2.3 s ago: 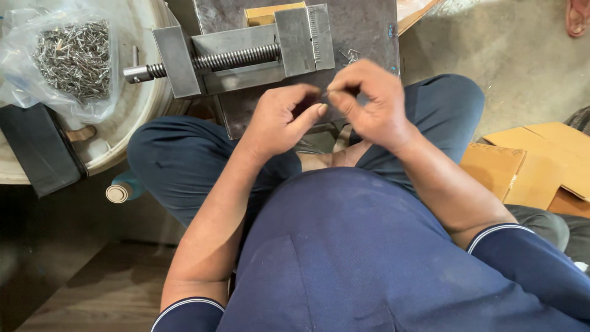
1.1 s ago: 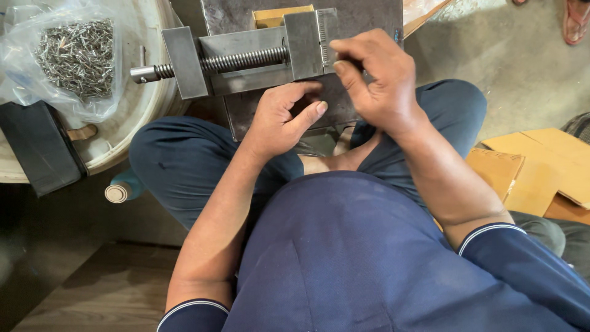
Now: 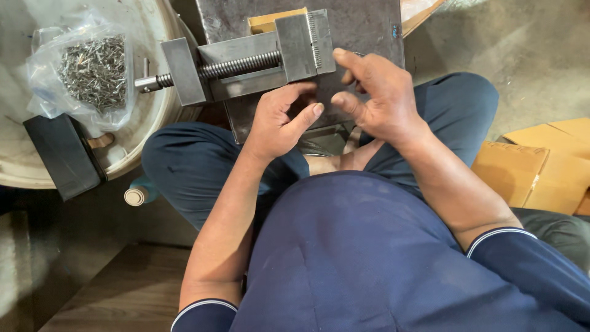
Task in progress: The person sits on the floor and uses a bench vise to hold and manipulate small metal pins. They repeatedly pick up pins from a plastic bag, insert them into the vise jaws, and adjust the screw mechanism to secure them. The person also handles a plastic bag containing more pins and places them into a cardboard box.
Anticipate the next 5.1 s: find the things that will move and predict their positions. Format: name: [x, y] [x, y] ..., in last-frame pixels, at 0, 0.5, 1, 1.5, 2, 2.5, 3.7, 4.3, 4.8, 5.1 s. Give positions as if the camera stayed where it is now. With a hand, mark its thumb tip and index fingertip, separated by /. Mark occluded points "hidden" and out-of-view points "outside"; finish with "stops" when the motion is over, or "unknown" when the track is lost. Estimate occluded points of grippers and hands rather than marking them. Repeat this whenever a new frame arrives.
small metal pin: hidden hidden hidden hidden hidden [361, 76] [323, 107] [324, 103] [325, 99] [326, 97]
left hand: [319, 108]/[316, 89] [322, 109]/[316, 100] [328, 112]/[325, 99] [329, 114]/[326, 100] [331, 115]/[327, 100] [330, 116]/[326, 99] [321, 109]/[320, 119] [255, 108]/[261, 113] [294, 116]/[294, 118] [307, 107]/[310, 115]
right hand: [332, 97]/[341, 52] [376, 78]/[377, 68] [367, 77]/[371, 73] [371, 79]/[374, 73] [364, 80]/[366, 72] [365, 78]/[367, 76] [327, 110]/[331, 102] [293, 126]/[298, 120] [301, 121]/[310, 115] [333, 99]/[338, 97]

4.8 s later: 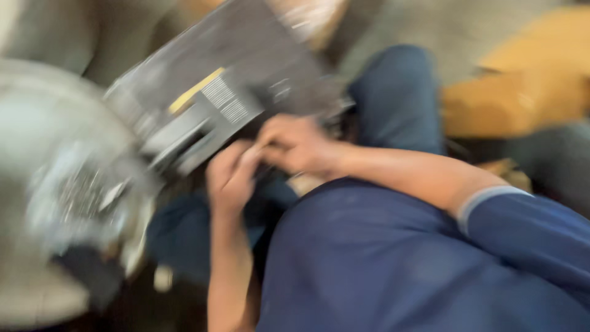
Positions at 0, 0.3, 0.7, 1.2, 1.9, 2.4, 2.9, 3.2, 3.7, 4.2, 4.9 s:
small metal pin: [267, 129] [266, 128] [250, 117] [247, 114] hidden hidden hidden hidden hidden hidden hidden
small metal pin: hidden hidden hidden hidden [262, 141] [252, 115] [247, 118] hidden hidden hidden hidden
left hand: [253, 153]/[256, 154] [257, 141]/[265, 146] [253, 142]/[262, 150] [255, 142]/[263, 148] [260, 144]/[271, 150] [273, 146]/[263, 120] [274, 148]/[264, 119] [270, 147]/[264, 127] [270, 146]/[267, 141] [240, 154]/[240, 150] [249, 155]/[246, 149]
right hand: [258, 156]/[264, 146] [273, 126]/[275, 123] [260, 116]/[259, 108] [258, 110]/[254, 103] [269, 147]/[268, 136] [261, 109]/[263, 104] [253, 114]/[249, 109] [283, 78]/[279, 72] [293, 91]/[291, 82] [272, 114]/[271, 107] [282, 119]/[279, 112]

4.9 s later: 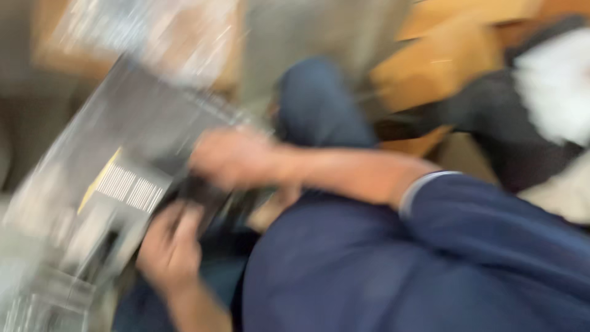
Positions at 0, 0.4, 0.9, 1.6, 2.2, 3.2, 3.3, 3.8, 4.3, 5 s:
small metal pin: hidden hidden [203, 152] [207, 179] [208, 192] [157, 189] [156, 191] [155, 194] hidden hidden
left hand: [189, 218]/[185, 211] [196, 211]/[193, 206] [197, 211]/[193, 207] [223, 203]/[206, 195] [208, 206]/[209, 205] [205, 209]/[184, 184] [204, 210]/[182, 184] [202, 211]/[182, 184] [204, 212]/[182, 188] [204, 213]/[184, 192]
right hand: [209, 170]/[204, 164] [214, 155]/[206, 151] [208, 151]/[205, 147] [207, 176]/[208, 170] [215, 187]/[212, 178] [163, 182]/[159, 178] [162, 183]/[156, 180] [155, 188]/[150, 184] [177, 177]/[160, 170] [210, 146]/[200, 138]

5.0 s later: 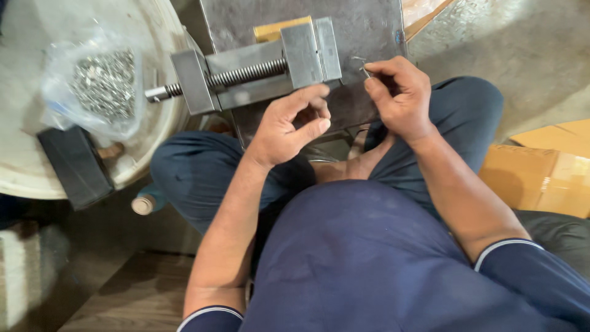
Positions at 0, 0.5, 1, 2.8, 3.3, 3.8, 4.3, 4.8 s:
steel vise with screw handle: [253, 71] [253, 71] [257, 71] hidden hidden [239, 78] [255, 76] [257, 69]
brass bar: [280, 29] [280, 29] [280, 29] [280, 29] [280, 29] [280, 29] [280, 29] outside
left hand: [326, 125]/[329, 96] [153, 112]/[189, 103] [160, 45]/[167, 49] unknown
right hand: [367, 80]/[369, 67] [388, 67]/[384, 58] [396, 69]/[392, 59] [258, 81]/[233, 36] [261, 60]/[254, 48] [256, 101]/[248, 41] [272, 1]/outside [275, 16]/outside

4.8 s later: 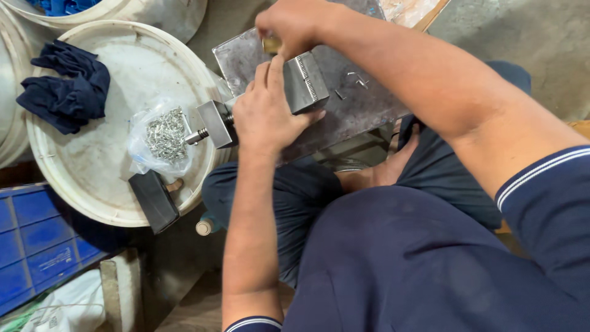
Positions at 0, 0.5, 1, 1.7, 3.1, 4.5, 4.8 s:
brass bar: [273, 42] [330, 28] [311, 34] [312, 52] hidden [305, 43] [291, 48]
left hand: [317, 115]/[274, 56] [315, 106]/[285, 56] [312, 105]/[287, 56] [313, 105]/[288, 57] [312, 107]/[284, 57] [308, 107]/[284, 62] [306, 109]/[279, 56]
right hand: [279, 55]/[264, 36] outside/[330, 15] outside/[312, 24] [310, 8]/[316, 45] [317, 57]/[325, 79] [299, 4]/[304, 38] outside/[284, 12]

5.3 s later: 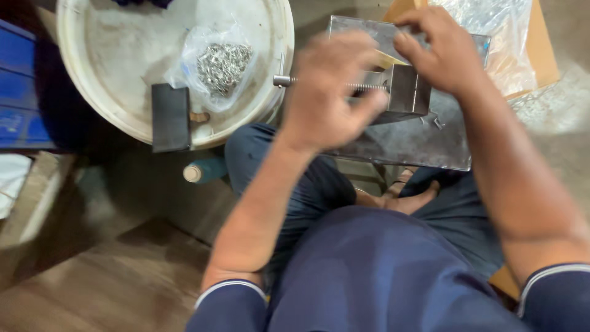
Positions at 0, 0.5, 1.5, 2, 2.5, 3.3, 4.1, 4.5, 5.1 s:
bunch of metal pins: [416, 92] [416, 92] [416, 92] [416, 92] [417, 92] [396, 138] [204, 67] hidden hidden
left hand: [384, 86]/[374, 42] [299, 7]/[289, 1] [258, 99]/[244, 80] [313, 132]/[326, 130] [368, 97]/[417, 119] [371, 103]/[412, 126] [164, 40]/[195, 52] [219, 74]/[228, 76] [268, 89]/[253, 68]
right hand: [389, 49]/[394, 30] [365, 108]/[394, 47] [379, 126]/[419, 57] [390, 130]/[424, 55] [402, 136]/[423, 68] [451, 142]/[456, 127] [449, 135]/[450, 129] [437, 141]/[438, 130] [427, 145]/[428, 133]

